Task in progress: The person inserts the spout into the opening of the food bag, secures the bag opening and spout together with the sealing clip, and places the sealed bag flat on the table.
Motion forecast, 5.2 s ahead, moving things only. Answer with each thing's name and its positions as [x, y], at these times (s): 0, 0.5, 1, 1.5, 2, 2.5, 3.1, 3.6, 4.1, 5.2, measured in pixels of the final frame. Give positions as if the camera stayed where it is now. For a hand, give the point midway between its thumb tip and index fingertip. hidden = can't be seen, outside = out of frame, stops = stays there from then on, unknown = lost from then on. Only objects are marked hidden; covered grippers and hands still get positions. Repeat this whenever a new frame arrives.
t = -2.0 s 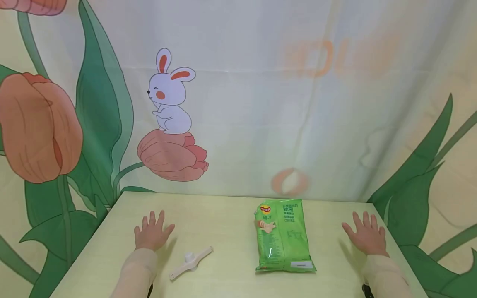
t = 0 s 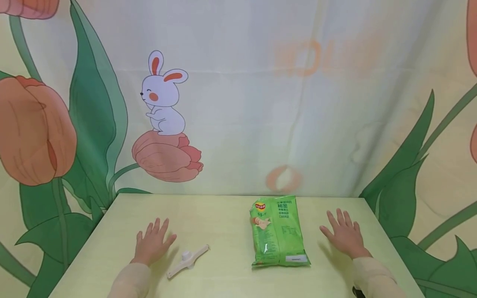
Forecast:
cream sealing clip: [189, 262] [189, 262] [189, 262] [189, 262] [189, 262] [189, 262] [189, 262] [190, 260] [191, 260] [199, 260]
right hand: [310, 212] [307, 212] [302, 214] [296, 215] [290, 218] [284, 221] [276, 227] [272, 231] [268, 236] [262, 241]

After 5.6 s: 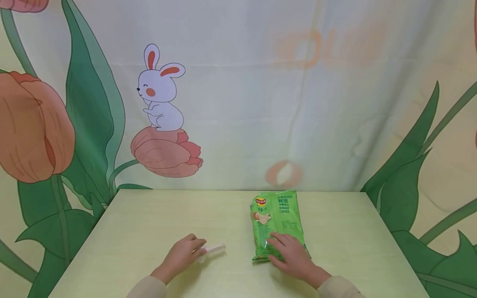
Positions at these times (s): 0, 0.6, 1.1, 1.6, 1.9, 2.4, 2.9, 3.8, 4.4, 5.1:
cream sealing clip: [203, 255] [211, 253] [217, 252] [221, 251] [223, 252] [225, 252] [226, 253] [224, 254] stops
white plastic spout: hidden [209, 247] [214, 246] [217, 245] [219, 246] [221, 246] [221, 247] [220, 248] hidden hidden
left hand: [205, 235] [212, 234] [215, 235] [219, 235] [221, 235] [222, 236] [222, 236] [220, 237] stops
right hand: [259, 237] [251, 239] [245, 239] [241, 238] [239, 238] [238, 238] [237, 237] [235, 240] stops

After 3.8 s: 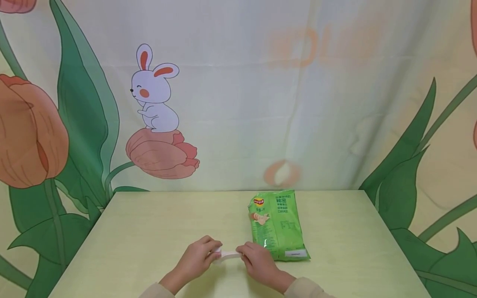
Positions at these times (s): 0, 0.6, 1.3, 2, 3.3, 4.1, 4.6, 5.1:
cream sealing clip: [222, 256] [221, 255] [219, 254] [215, 256] [210, 267] [206, 273] stops
white plastic spout: [218, 250] hidden hidden hidden hidden [204, 270] stops
left hand: [218, 239] [218, 238] [216, 236] [213, 238] [208, 249] [206, 253] stops
right hand: [234, 242] [232, 241] [231, 240] [228, 241] [223, 251] [221, 255] stops

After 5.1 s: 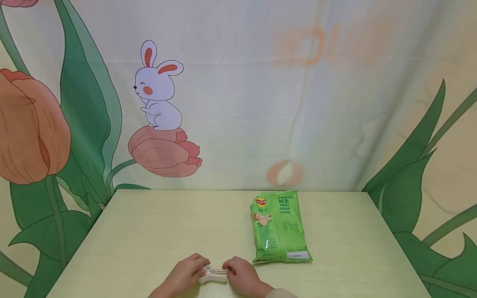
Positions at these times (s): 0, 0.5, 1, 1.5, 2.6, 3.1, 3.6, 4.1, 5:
white plastic spout: [205, 272] [205, 273] [206, 275] [208, 274] [207, 264] stops
left hand: [207, 255] [207, 256] [208, 257] [209, 256] [207, 244] stops
right hand: [222, 257] [221, 256] [221, 256] [221, 256] [223, 242] [232, 229] [242, 217] [251, 209] [266, 202]

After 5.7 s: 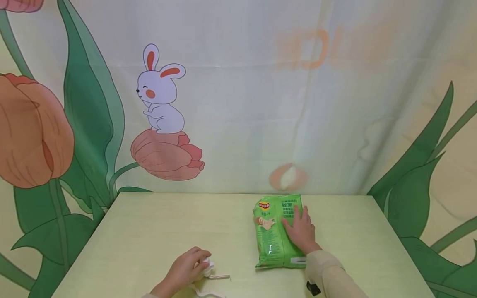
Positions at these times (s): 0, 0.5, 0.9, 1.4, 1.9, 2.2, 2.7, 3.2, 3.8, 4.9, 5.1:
green chip bag: [282, 231] [278, 232] [277, 232] [279, 232] [280, 232] [279, 233] [278, 234] [279, 236] [282, 239] [283, 242] [283, 244]
right hand: [279, 204] [279, 205] [279, 206] [282, 205] [285, 204] [285, 202] [285, 201] [287, 200] [288, 196] stops

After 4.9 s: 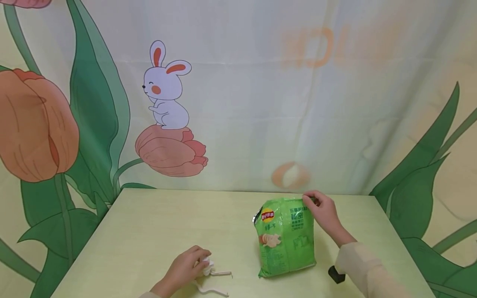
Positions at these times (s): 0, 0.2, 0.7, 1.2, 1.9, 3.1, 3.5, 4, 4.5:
white plastic spout: [208, 266] [208, 266] [208, 266] [211, 263] [214, 261] [233, 238] [236, 232] [241, 224] [244, 220]
left hand: [208, 246] [208, 246] [208, 246] [211, 244] [214, 242] [230, 224] [232, 219] [235, 212] [238, 209]
right hand: [290, 190] [288, 192] [282, 200] [276, 204] [271, 205] stops

